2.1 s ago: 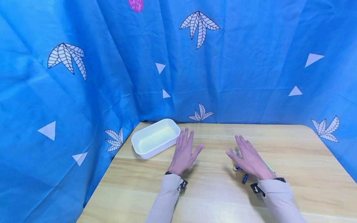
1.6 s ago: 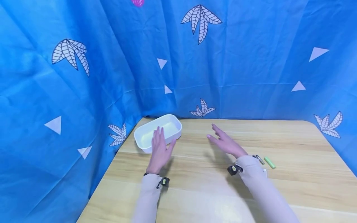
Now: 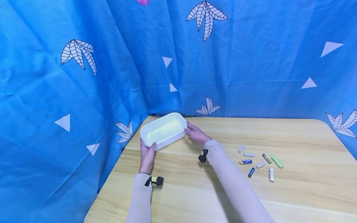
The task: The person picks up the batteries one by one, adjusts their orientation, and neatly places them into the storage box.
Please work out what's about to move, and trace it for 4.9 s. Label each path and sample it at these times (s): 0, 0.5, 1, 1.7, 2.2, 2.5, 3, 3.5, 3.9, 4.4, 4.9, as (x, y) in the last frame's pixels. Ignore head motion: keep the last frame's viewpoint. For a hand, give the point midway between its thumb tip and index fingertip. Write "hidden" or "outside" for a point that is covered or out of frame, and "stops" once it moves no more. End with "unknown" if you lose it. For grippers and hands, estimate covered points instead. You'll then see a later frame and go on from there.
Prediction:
white plastic storage box: (163, 131) (167, 132) (176, 133) (190, 136) (197, 138) (200, 139) stops
left hand: (144, 140) (147, 141) (154, 141) (167, 139) (172, 140) (176, 141) (179, 137) stops
right hand: (183, 125) (187, 127) (196, 131) (209, 141) (215, 148) (219, 150) (221, 150) (222, 150) stops

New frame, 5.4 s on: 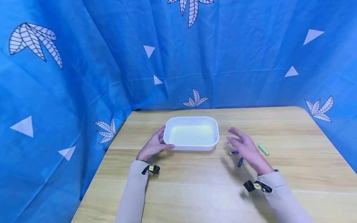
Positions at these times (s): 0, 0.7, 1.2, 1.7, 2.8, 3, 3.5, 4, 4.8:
right hand: (228, 133) (252, 126) (241, 137) (236, 145) (233, 156) stops

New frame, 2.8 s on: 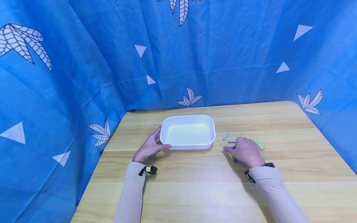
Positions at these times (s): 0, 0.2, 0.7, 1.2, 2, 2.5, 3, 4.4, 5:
blue battery with yellow end: (233, 148) (232, 148) (232, 149) (231, 149) (231, 149) (231, 148) (232, 146) (212, 128) (200, 124)
right hand: (229, 153) (228, 153) (230, 153) (230, 154) (230, 154) (229, 153) (229, 151) (209, 132) (197, 128)

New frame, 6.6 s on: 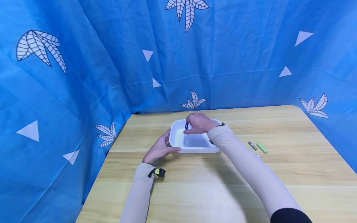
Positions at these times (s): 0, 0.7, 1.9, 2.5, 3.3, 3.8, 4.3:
blue battery with yellow end: (186, 127) (184, 131) (181, 135) stops
right hand: (184, 130) (181, 134) (179, 139) stops

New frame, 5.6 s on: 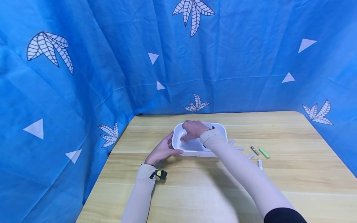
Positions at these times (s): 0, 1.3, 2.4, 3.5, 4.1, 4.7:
right hand: (180, 136) (217, 127) (238, 145) (236, 142) (231, 143) (231, 144)

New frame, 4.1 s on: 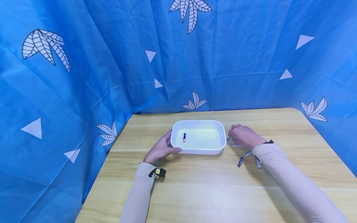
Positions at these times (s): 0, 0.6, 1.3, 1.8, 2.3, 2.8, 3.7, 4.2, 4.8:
slim light gray battery: (229, 140) (229, 141) (232, 141) (234, 140) (226, 123) (206, 119) (191, 130) (188, 135) (187, 136)
right hand: (229, 141) (229, 141) (230, 143) (235, 142) (224, 126) (204, 122) (189, 134) (186, 139) (185, 140)

